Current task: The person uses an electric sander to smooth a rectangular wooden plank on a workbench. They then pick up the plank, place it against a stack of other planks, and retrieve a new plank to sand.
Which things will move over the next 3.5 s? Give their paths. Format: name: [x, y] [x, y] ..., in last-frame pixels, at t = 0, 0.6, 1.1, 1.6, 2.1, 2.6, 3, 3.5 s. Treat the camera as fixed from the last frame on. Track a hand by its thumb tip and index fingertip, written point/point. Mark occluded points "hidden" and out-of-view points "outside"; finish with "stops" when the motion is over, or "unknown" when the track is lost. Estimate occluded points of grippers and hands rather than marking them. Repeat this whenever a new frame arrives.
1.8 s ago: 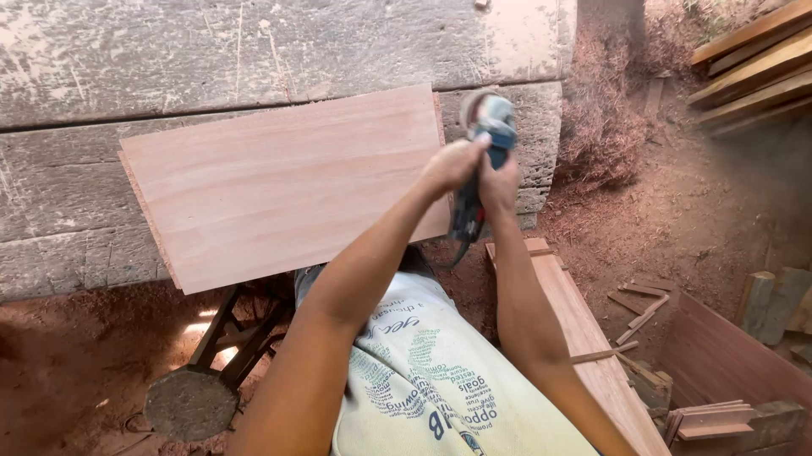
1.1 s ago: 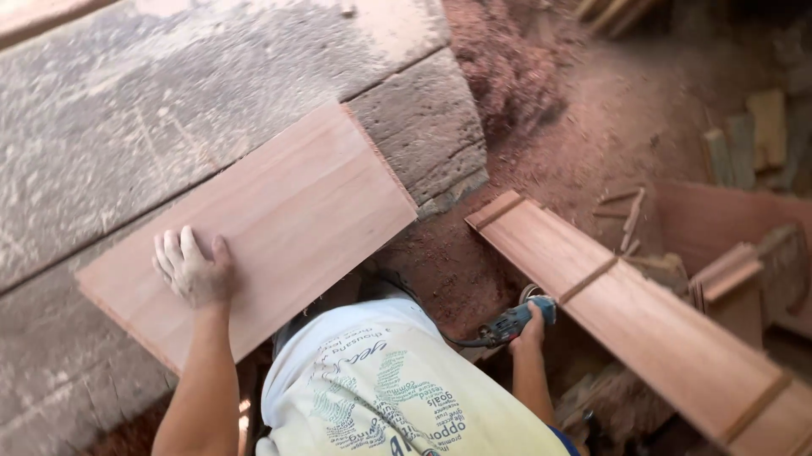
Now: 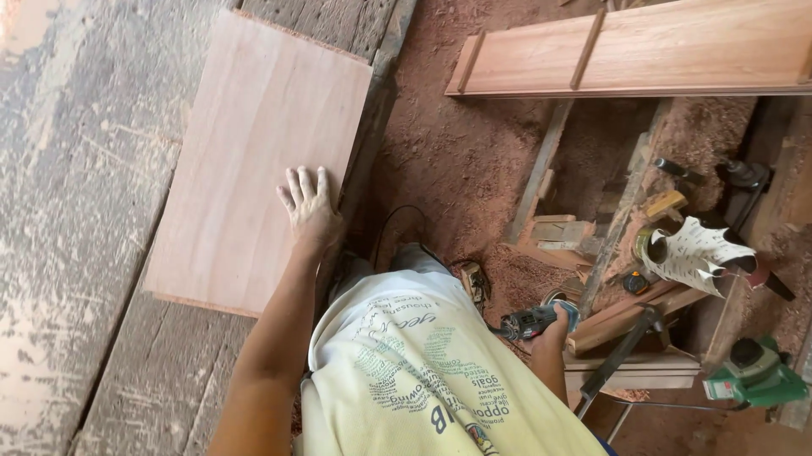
blue electric disc sander: [535, 322] [554, 301] [546, 273] [523, 295] [510, 302] [513, 322] [510, 318] [489, 316]
left hand: [332, 207]/[318, 168] [261, 255]/[204, 254] [276, 264]/[207, 254] [288, 280]/[219, 271] [333, 314]/[280, 271] [337, 313]/[285, 272] [339, 311]/[295, 277] [347, 307]/[329, 277]
right hand: [559, 302]/[543, 304] [573, 279]/[561, 278] [550, 254]/[545, 252] [531, 274]/[523, 275] [511, 280]/[508, 276] [521, 291]/[517, 288] [521, 280]/[516, 279] [503, 266]/[500, 262]

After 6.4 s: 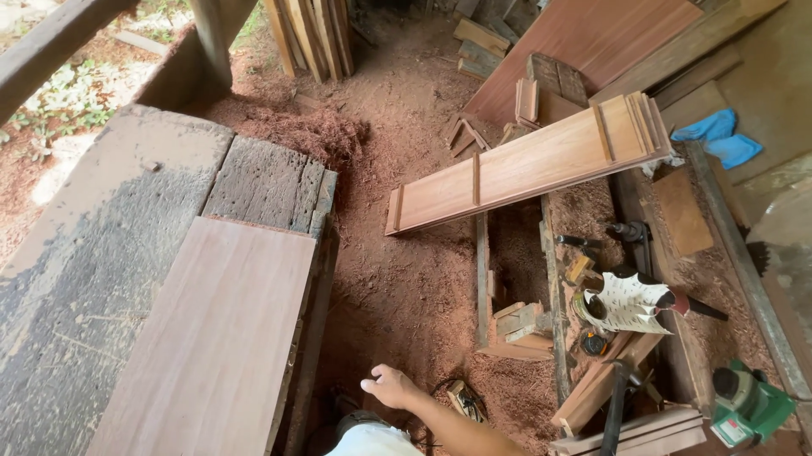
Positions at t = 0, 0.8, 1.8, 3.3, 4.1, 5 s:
pale rectangular wooden plank with battens: [209, 342] [227, 320] [141, 346] outside outside outside
right hand: [363, 383]/[373, 371] [298, 333]/[301, 338] [168, 386]/[156, 385] outside/[203, 444] [240, 347]/[239, 332] outside

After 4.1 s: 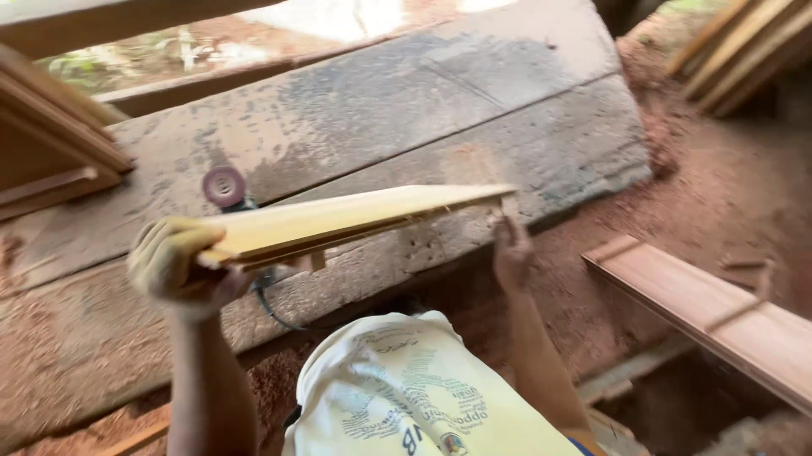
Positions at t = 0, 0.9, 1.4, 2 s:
pale rectangular wooden plank with battens: [362, 218] [359, 146] [446, 130] [459, 126]
left hand: [248, 249]/[215, 229] [403, 173]/[312, 86] [525, 116]/[469, 30] [444, 124]/[419, 69]
right hand: [498, 227]/[497, 220] [405, 276]/[417, 249] [427, 261]/[445, 231] [419, 261]/[434, 222]

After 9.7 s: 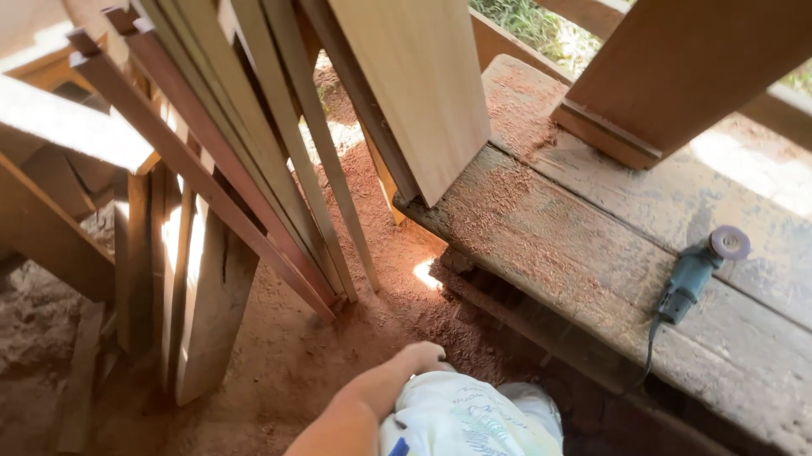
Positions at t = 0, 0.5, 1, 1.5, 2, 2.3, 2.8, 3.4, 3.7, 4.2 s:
left hand: [446, 365]/[441, 358] [456, 302]/[444, 295] [579, 398]/[571, 386] [701, 421]/[694, 406] outside outside outside outside outside outside
right hand: [552, 428]/[549, 424] outside outside outside outside outside outside outside outside outside

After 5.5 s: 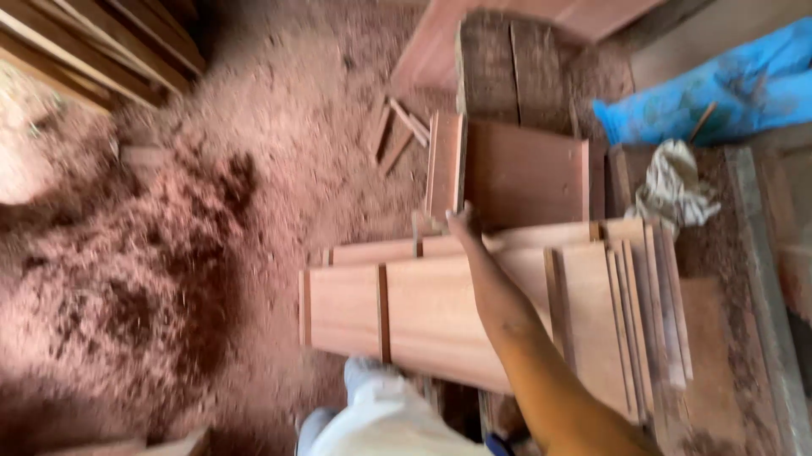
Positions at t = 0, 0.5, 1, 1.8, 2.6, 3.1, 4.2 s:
reddish rectangular wooden plank with battens: [510, 171] [525, 167] [447, 139] outside outside outside outside
right hand: [447, 207]/[467, 198] [462, 194]/[472, 191] [411, 176]/[415, 173] outside outside outside outside

